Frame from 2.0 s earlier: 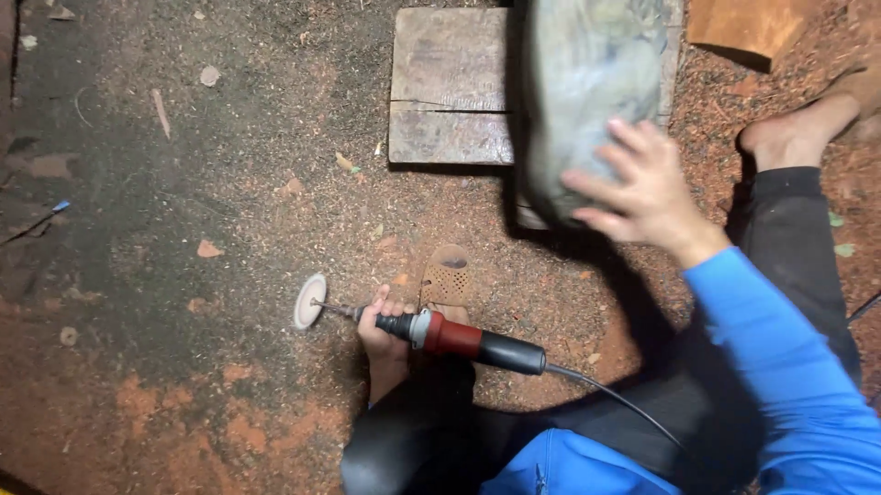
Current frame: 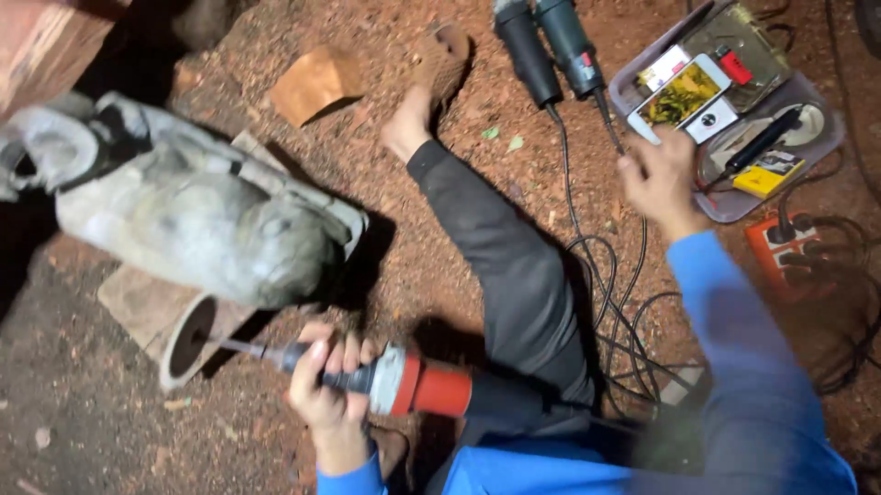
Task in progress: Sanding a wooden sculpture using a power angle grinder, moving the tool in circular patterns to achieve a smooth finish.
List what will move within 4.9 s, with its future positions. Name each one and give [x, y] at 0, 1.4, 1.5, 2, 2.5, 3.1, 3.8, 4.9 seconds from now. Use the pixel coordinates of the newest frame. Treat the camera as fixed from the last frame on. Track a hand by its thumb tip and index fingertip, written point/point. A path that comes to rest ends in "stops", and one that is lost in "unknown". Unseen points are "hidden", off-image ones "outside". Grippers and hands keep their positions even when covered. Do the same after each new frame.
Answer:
red and black grinder with sanding disc: [392, 382] [417, 367] [429, 334] [456, 344] [459, 340] [464, 345] [423, 371] [471, 345]
left hand: [318, 345]/[319, 332] [350, 321]/[343, 314] [353, 291]/[358, 278] [365, 324]/[365, 286] [365, 337]/[366, 303] [373, 335]/[368, 292] [338, 350]/[354, 358] [374, 332]/[388, 325]
right hand: [619, 162]/[624, 146] [520, 445]/[492, 373] [521, 427]/[495, 353] [564, 417]/[517, 356] [583, 400]/[521, 345] [582, 420]/[522, 362] [546, 441]/[479, 391] [583, 423]/[528, 359]

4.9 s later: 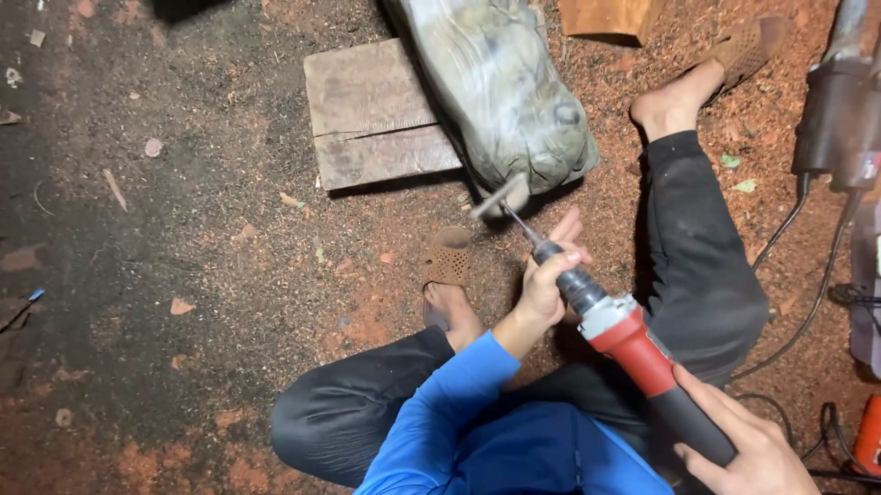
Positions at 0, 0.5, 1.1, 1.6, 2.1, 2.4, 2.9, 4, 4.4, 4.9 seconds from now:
red and black grinder with sanding disc: [615, 329] [629, 329] [648, 321] [622, 308] [622, 312] [614, 316] [578, 278] [607, 252] [560, 254] [557, 278]
left hand: [575, 258]/[586, 261] [587, 259]/[599, 268] [593, 252]/[605, 266] [578, 237]/[584, 243] [609, 233]/[615, 214] [622, 236]/[622, 205] [559, 199]/[563, 172] [576, 174]/[590, 149] [525, 178]/[543, 153] [507, 213]/[524, 175]
right hand: [691, 459]/[680, 375] [705, 467]/[698, 378] [755, 467]/[729, 366] [709, 449]/[695, 360] [655, 464]/[677, 373] [618, 459]/[653, 374] [622, 416]/[631, 319] [665, 399]/[665, 298] [628, 394]/[621, 297] [629, 412]/[623, 326]

